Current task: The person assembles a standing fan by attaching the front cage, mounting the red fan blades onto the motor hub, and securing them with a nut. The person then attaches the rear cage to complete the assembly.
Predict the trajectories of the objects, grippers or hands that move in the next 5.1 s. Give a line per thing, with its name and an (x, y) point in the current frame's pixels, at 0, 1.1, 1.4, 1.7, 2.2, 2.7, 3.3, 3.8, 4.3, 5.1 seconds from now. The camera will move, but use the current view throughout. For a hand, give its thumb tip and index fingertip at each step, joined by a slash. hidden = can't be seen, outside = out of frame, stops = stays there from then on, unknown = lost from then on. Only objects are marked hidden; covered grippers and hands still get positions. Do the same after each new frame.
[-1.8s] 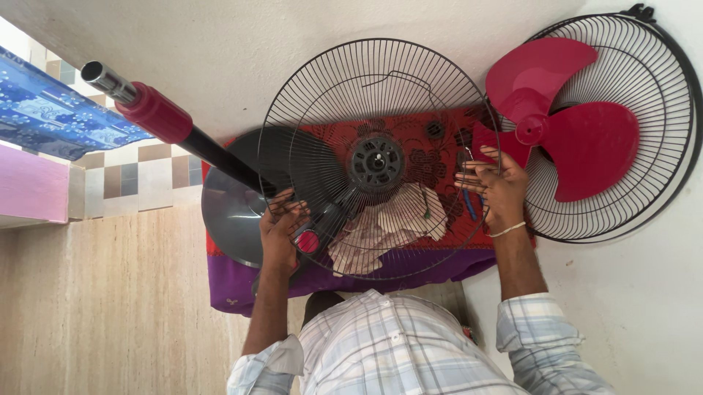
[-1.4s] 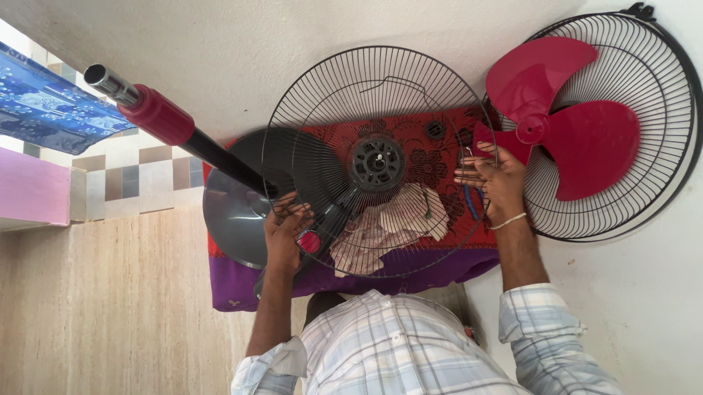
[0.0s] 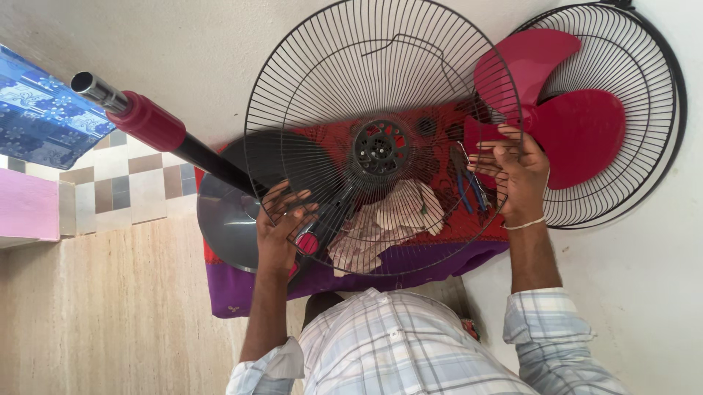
black wire fan cage: (380, 146) (374, 161) stops
left hand: (300, 208)/(288, 185) (302, 213)/(296, 196) (304, 215)/(296, 198) (305, 214)/(296, 198) (304, 211)/(291, 190) (303, 208)/(287, 183) (305, 213)/(286, 178) (301, 208)/(281, 175) stops
right hand: (498, 144)/(500, 129) (470, 156)/(470, 145) (467, 156)/(467, 145) (465, 157)/(465, 146) (466, 174)/(469, 158) (465, 184)/(470, 167) (466, 190)/(472, 174) (462, 199)/(469, 183) (468, 191)/(473, 177) (464, 190)/(469, 177)

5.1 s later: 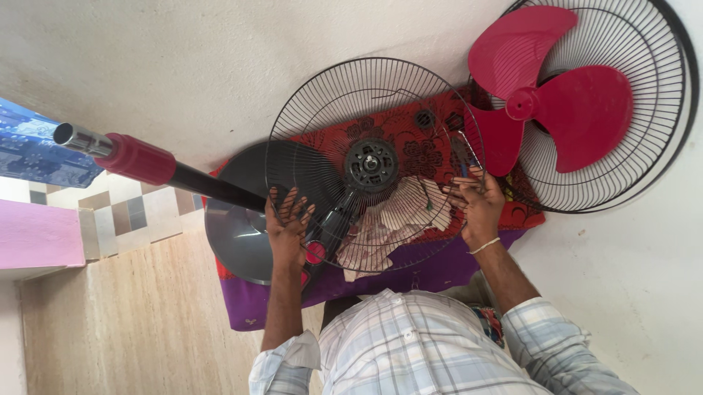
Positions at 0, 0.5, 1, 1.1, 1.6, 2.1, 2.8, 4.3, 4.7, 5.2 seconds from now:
right hand: (465, 182)/(469, 168) (461, 192)/(468, 179) (469, 174)/(471, 160) (468, 175)/(470, 161) (462, 171)/(470, 154) (407, 178)/(404, 152) (392, 186)/(389, 156) (391, 189)/(387, 162) (393, 191)/(389, 163) (398, 186)/(389, 164)

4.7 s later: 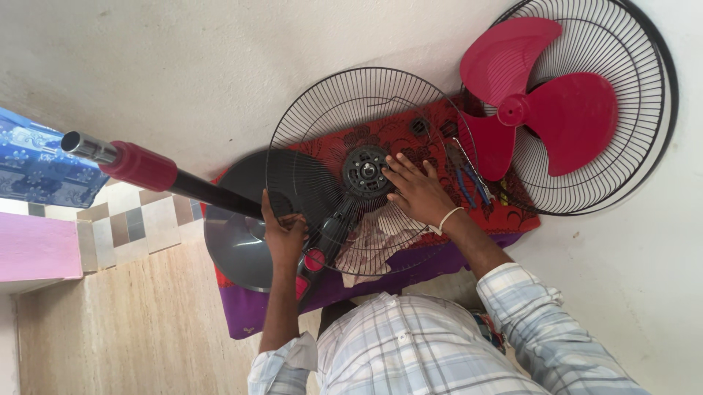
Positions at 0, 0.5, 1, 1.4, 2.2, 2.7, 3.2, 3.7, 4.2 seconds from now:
black wire fan cage: (368, 171) (366, 171) (370, 170) (371, 172) (378, 163) (375, 158) (373, 163) stops
small round black blade cap: (420, 126) (420, 126) (420, 126) (420, 126) (420, 126) (424, 128) (442, 174) (448, 180) (400, 143)
left hand: (300, 222)/(262, 192) (298, 218)/(271, 192) (374, 219)/(363, 187) (375, 216)/(364, 187) (377, 222)/(371, 199) (374, 228)/(370, 203) (375, 222)/(369, 205) (376, 226)/(364, 199) (378, 233)/(370, 203)
right hand: (388, 197)/(385, 170) (394, 193)/(385, 171) (478, 154)/(474, 141) (503, 175)/(501, 164) (438, 165)/(441, 141) (422, 153)/(421, 133) (441, 186)/(445, 171) (444, 187)/(442, 171) (442, 159)/(444, 140)

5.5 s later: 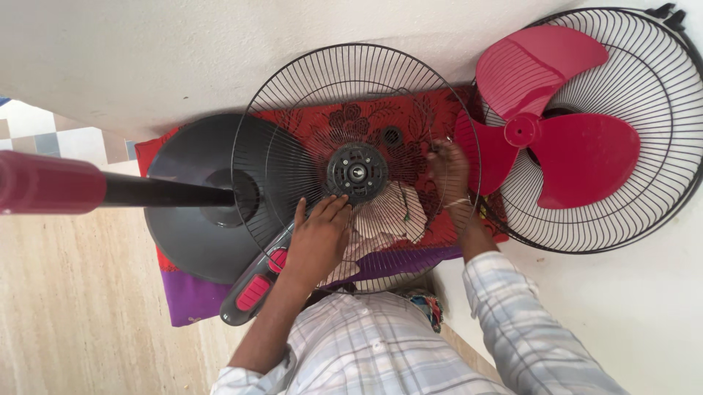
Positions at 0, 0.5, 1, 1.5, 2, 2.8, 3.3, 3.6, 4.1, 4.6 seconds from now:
black wire fan cage: (357, 170) (353, 172) (348, 177) (340, 179) (340, 179) (340, 179) (340, 179) (340, 179) (345, 176) (347, 176)
black star-shaped locking nut: (438, 149) (539, 156) (377, 197) (340, 210) (358, 203) (356, 212) (353, 231) (355, 235) (363, 165) (363, 164)
left hand: (345, 232)/(347, 208) (348, 229)/(341, 193) (346, 229)/(340, 198) (334, 210)/(337, 203) (349, 202)/(354, 196) (345, 212)/(350, 195) (352, 227)/(349, 216) (348, 227)/(346, 213) (348, 219)/(347, 194) (349, 197)/(346, 164)
right hand: (431, 150)/(437, 137) (560, 156)/(562, 145) (386, 198)/(388, 170) (352, 224)/(351, 187) (372, 208)/(372, 185) (362, 229)/(367, 217) (349, 252)/(353, 211) (349, 253)/(351, 212) (359, 179)/(374, 137) (358, 180)/(363, 130)

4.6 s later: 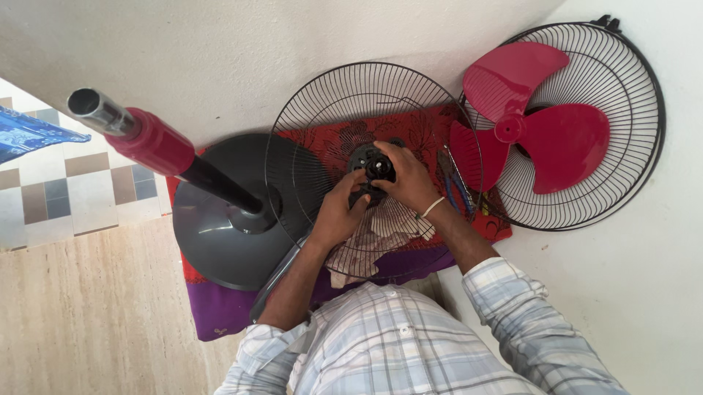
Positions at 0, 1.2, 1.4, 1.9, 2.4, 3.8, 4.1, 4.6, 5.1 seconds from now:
left hand: (368, 198)/(363, 170) (369, 192)/(364, 168) (365, 194)/(358, 164) (368, 188)/(365, 162) (361, 184)/(360, 154) (345, 188)/(345, 160) (349, 195)/(350, 155) (352, 200)/(368, 184) (360, 198)/(358, 174)
right hand: (372, 186)/(375, 142) (380, 185)/(377, 153) (381, 185)/(378, 152) (380, 187)/(378, 151) (378, 194)/(378, 152) (397, 191)/(393, 179) (403, 185)/(390, 170) (399, 182)/(377, 156) (382, 187)/(380, 158)

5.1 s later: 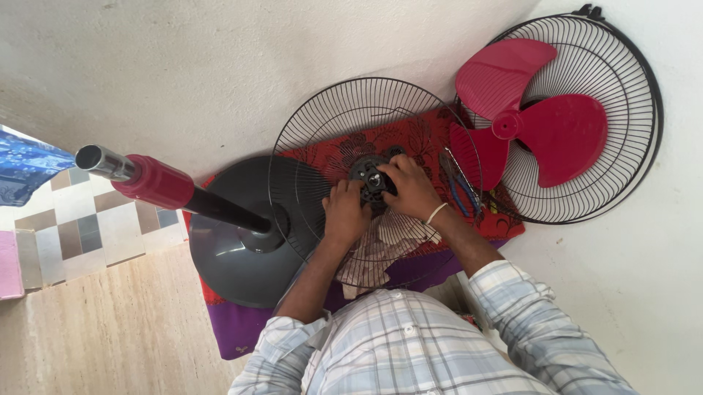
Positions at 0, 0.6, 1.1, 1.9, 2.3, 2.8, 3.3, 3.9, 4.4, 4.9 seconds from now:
left hand: (365, 208)/(361, 185) (351, 186)/(351, 179) (366, 202)/(355, 172) (370, 206)/(360, 166) (359, 206)/(350, 168) (364, 209)/(348, 169) (363, 211)/(345, 169) (361, 211)/(347, 171) stops
right hand: (386, 196)/(381, 167) (372, 202)/(385, 182) (371, 199)/(391, 188) (367, 194)/(386, 177) (364, 188)/(378, 170) (369, 196)/(373, 164) (368, 196)/(376, 163) (364, 195)/(379, 168) (371, 194)/(371, 170) (376, 199)/(374, 161)

